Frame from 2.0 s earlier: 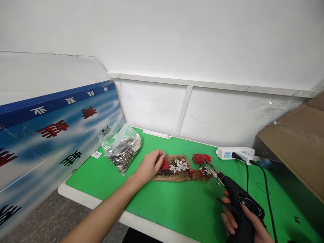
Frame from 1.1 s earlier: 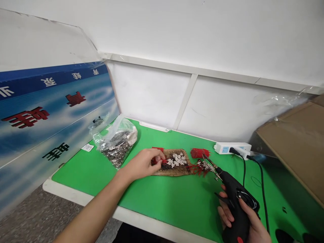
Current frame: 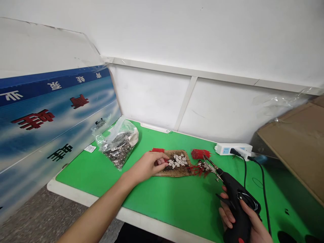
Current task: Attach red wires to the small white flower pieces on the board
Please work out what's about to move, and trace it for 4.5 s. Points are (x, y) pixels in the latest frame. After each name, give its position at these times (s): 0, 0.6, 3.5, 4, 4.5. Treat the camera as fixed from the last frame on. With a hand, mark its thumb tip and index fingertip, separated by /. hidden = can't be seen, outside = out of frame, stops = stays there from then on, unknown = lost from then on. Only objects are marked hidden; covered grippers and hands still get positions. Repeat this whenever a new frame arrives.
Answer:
left hand: (168, 165)/(169, 162) (170, 170)/(171, 168) (153, 150)/(154, 152) (153, 161)/(154, 161) (153, 174)/(156, 173)

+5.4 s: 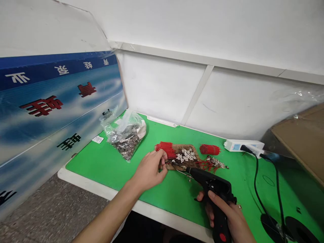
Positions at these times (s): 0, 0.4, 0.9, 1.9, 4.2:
right hand: (209, 190)/(199, 198) (208, 190)/(198, 199) (209, 192)/(200, 200) (209, 191)/(204, 208) (208, 199)/(201, 198)

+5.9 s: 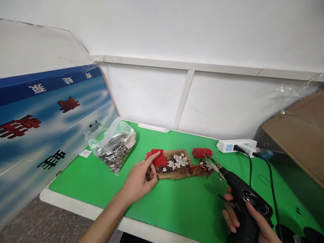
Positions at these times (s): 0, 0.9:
small white flower piece: (165, 169) (189, 178)
short red wire: (158, 171) (183, 180)
left hand: (155, 176)/(159, 154) (178, 183)/(184, 166)

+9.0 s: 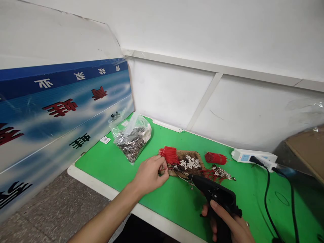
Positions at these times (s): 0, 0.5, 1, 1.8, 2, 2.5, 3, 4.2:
black soldering gun: hidden (218, 196) (218, 196) (218, 196) (218, 195) (219, 196) (238, 203) (257, 212)

